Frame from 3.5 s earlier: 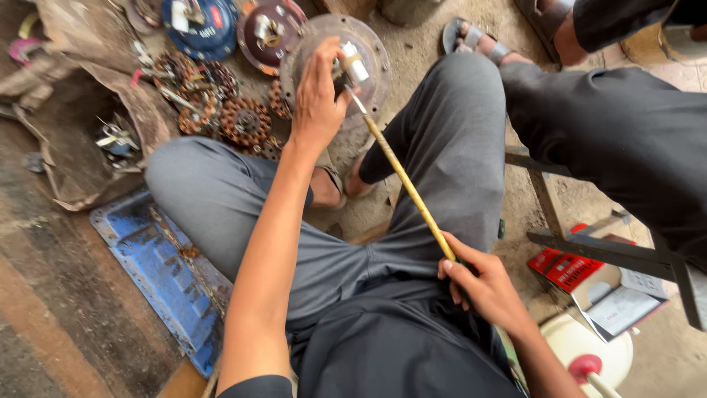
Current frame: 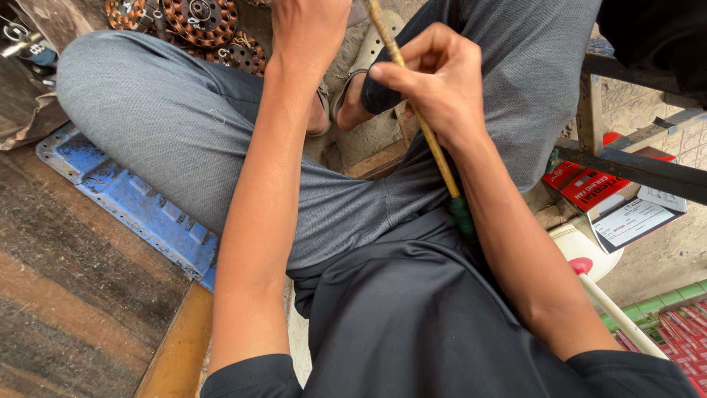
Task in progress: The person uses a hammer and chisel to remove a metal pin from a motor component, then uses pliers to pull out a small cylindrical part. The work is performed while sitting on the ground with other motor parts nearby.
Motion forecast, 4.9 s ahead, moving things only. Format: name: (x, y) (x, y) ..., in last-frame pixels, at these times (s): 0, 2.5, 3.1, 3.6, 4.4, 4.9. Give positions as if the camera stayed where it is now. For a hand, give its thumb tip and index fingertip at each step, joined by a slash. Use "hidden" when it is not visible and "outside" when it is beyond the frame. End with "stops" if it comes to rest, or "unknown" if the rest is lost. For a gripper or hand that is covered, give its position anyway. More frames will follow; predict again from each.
long yellow screwdriver with green handle: (424, 125) (394, 114) (399, 127) (403, 132) (402, 144) (404, 140)
right hand: (379, 51)/(389, 58) (345, 22)/(353, 31) (358, 28)/(352, 42) (363, 32)/(360, 52) (355, 41)/(354, 51) (355, 43)/(357, 47)

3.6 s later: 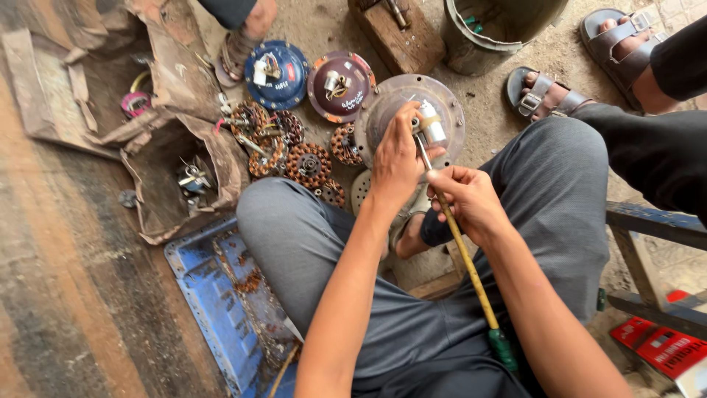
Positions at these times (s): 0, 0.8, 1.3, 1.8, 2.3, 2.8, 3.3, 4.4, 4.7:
long yellow screwdriver with green handle: (463, 250) (462, 260) (463, 257) (501, 244) (455, 232) (460, 220) (459, 227) (477, 209) (474, 213)
white cylindrical capacitor with bracket and wires: (432, 124) (429, 125) (429, 125) (436, 123) (434, 121) (434, 126) (438, 137) (436, 152) (433, 150)
left hand: (441, 152)/(415, 108) (443, 152)/(416, 106) (441, 153)/(416, 105) (418, 146)/(412, 108) (419, 143)/(409, 105) (421, 148)/(411, 109) (425, 146)/(411, 129) (420, 150)/(414, 134) (420, 148)/(406, 129)
right hand: (433, 176)/(429, 187) (427, 181)/(425, 186) (427, 183)/(428, 184) (481, 149)/(467, 154) (438, 134)/(433, 143) (444, 110)/(436, 145) (453, 125)/(434, 160) (434, 126)/(435, 136) (438, 127)/(435, 134)

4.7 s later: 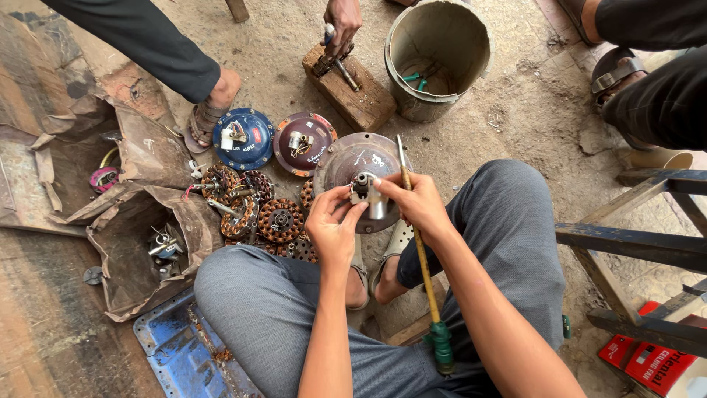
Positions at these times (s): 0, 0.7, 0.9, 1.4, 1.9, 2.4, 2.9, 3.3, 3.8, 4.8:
long yellow screwdriver with green handle: (423, 256) (426, 258) (435, 246) (401, 192) (403, 196) (416, 194) (412, 198) (411, 197) (411, 201) (404, 213)
white cylindrical capacitor with bracket and wires: (378, 202) (366, 204) (362, 207) (356, 206) (359, 202) (361, 204) (359, 203) (367, 202) (373, 201) (365, 203)
left hand: (365, 202)/(350, 186) (354, 198)/(345, 182) (350, 195)/(343, 179) (348, 195)/(344, 174) (347, 187)/(346, 171) (351, 184)/(345, 174) (351, 184)/(346, 173) (356, 184)/(353, 174) (357, 182)/(355, 173) (346, 195)/(345, 177)
right hand: (379, 182)/(379, 187) (382, 194)/(379, 197) (389, 177)/(385, 179) (345, 177)/(354, 180) (359, 159)/(364, 169) (372, 177)/(374, 177) (366, 171)/(372, 178) (365, 173)/(371, 178) (369, 172)/(369, 172) (367, 174)/(369, 180)

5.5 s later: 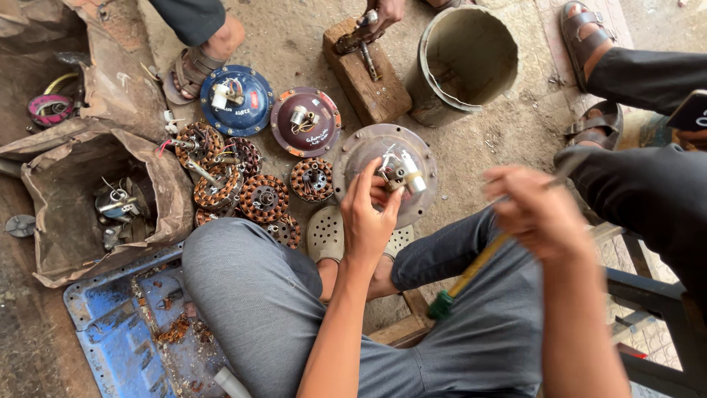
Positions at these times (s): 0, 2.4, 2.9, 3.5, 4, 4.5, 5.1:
long yellow screwdriver with green handle: (489, 251) (442, 184) stops
small green-handled screwdriver: hidden (426, 121) (502, 110) hidden hidden hidden (451, 300)
white cylindrical capacitor with bracket and wires: (412, 174) hidden (390, 155) (385, 152) (385, 151) (386, 155) (404, 164)
left hand: (401, 191)/(380, 159) (361, 191)/(346, 177) (388, 179)/(372, 169) (373, 180)/(364, 164) (374, 185)/(366, 167) (376, 189)/(370, 168) (386, 199)/(420, 164)
right hand: (511, 177)/(490, 180) (432, 125)/(437, 122) (486, 135)/(499, 156) (405, 244)/(406, 243) (371, 397)/(364, 372) (364, 377)/(371, 371) (454, 292)/(435, 271)

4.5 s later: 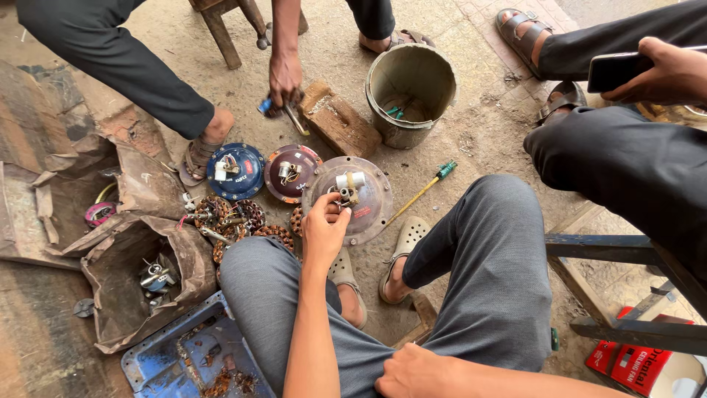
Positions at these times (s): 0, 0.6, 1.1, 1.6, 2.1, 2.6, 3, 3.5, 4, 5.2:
small green-handled screwdriver: hidden (443, 287) (381, 219) (381, 221) (386, 211) (385, 210) (386, 207) (387, 206) (390, 206) (384, 209)
left hand: (349, 210)/(341, 195) (353, 213)/(367, 174) (358, 204)/(357, 165) (359, 200)/(355, 164) (363, 199)/(355, 164) (362, 202)/(353, 166) (365, 200)/(354, 165) stops
right hand: (394, 394)/(401, 388) (440, 277)/(421, 265) (382, 224)/(372, 209) (381, 224)/(372, 209) (383, 213)/(380, 200) (377, 215)/(380, 206) (381, 212)/(382, 209) (384, 211)/(384, 201) (386, 212)/(385, 199) (381, 216)/(378, 200)

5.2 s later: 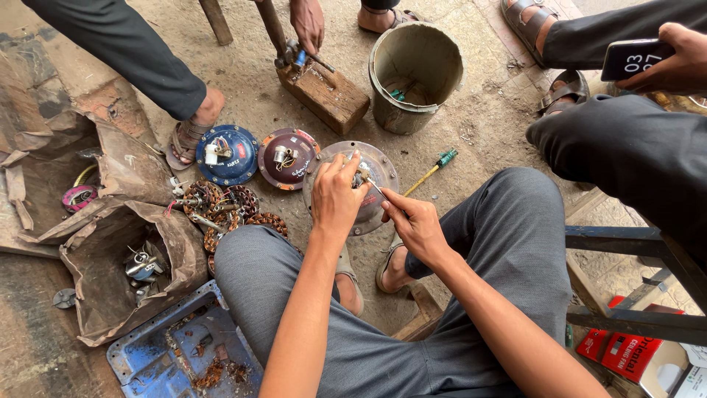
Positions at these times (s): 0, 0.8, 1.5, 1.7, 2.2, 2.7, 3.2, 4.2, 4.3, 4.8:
white cylindrical capacitor with bracket and wires: (361, 169) (356, 174) (361, 172) (361, 170) (364, 174) (364, 173) (364, 177) (348, 170) (348, 169) (333, 168)
left hand: (369, 185)/(356, 151) (369, 194)/(354, 161) (371, 198)/(355, 156) (367, 198)/(357, 155) (367, 197)/(358, 157) (367, 198)/(359, 157) (366, 201)/(359, 161) (355, 172)/(345, 158) (356, 172)/(350, 161) (346, 166)/(334, 161)
right hand: (384, 204)/(380, 187) (386, 201)/(398, 196) (390, 204)/(389, 203) (387, 209)/(386, 202) (392, 205)/(388, 198) (393, 204)/(384, 205) (393, 201)/(388, 201) (369, 189)/(366, 192) (369, 189)/(367, 192) (370, 199)/(366, 203)

